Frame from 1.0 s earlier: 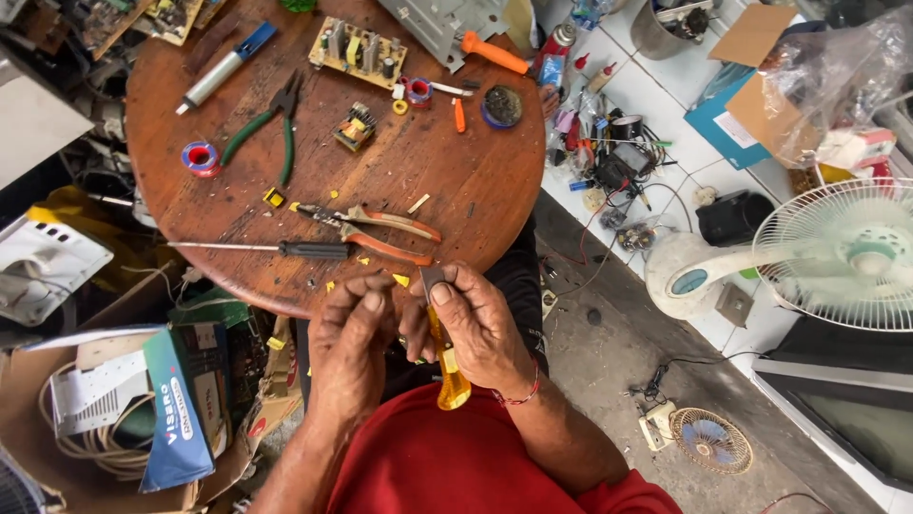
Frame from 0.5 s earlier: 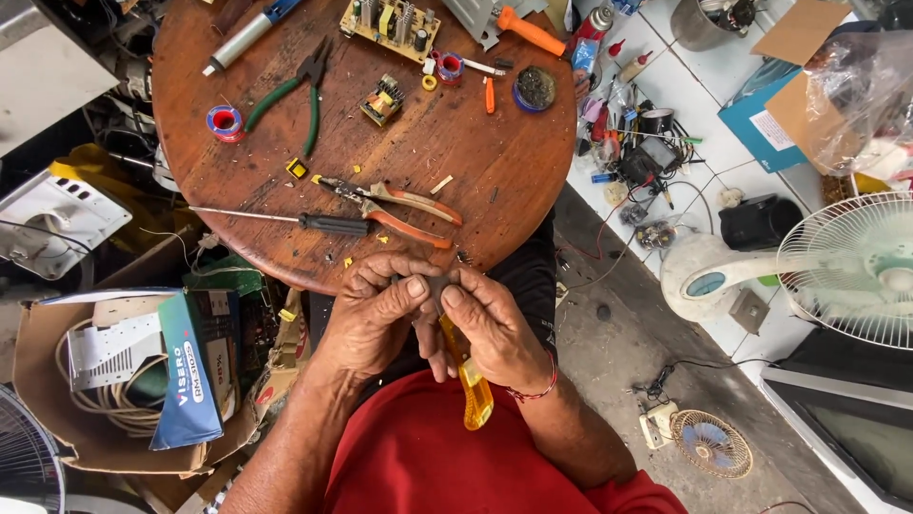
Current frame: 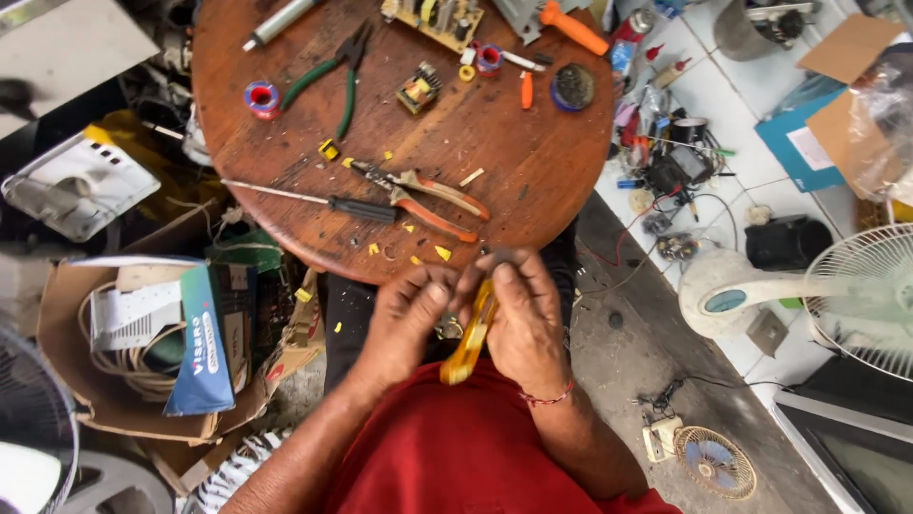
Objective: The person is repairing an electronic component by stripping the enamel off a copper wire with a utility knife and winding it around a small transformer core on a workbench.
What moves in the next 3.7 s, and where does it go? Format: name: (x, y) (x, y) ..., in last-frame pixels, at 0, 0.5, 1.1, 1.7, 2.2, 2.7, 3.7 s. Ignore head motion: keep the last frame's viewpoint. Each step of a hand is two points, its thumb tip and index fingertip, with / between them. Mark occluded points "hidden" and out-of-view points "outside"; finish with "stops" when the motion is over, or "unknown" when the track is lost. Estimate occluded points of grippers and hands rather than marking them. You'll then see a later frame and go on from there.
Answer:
yellow utility knife: (475, 320) (458, 307) (466, 273) (476, 277) (477, 285) (436, 276) (393, 203)
orange-handled pliers: (414, 196) (414, 196) (414, 196) (414, 196) (414, 196) (414, 196) (460, 186)
left hand: (448, 287)/(464, 279) (453, 323)/(456, 338) (458, 297)/(461, 326) (464, 290)/(460, 318) (464, 301)/(468, 319) (425, 303)/(440, 315) (387, 228)/(410, 240)
right hand: (498, 270)/(475, 264) (474, 267)/(469, 279) (492, 226)/(486, 244) (513, 225)/(504, 248) (526, 233)/(511, 250) (520, 215)/(500, 216) (464, 225)/(461, 217)

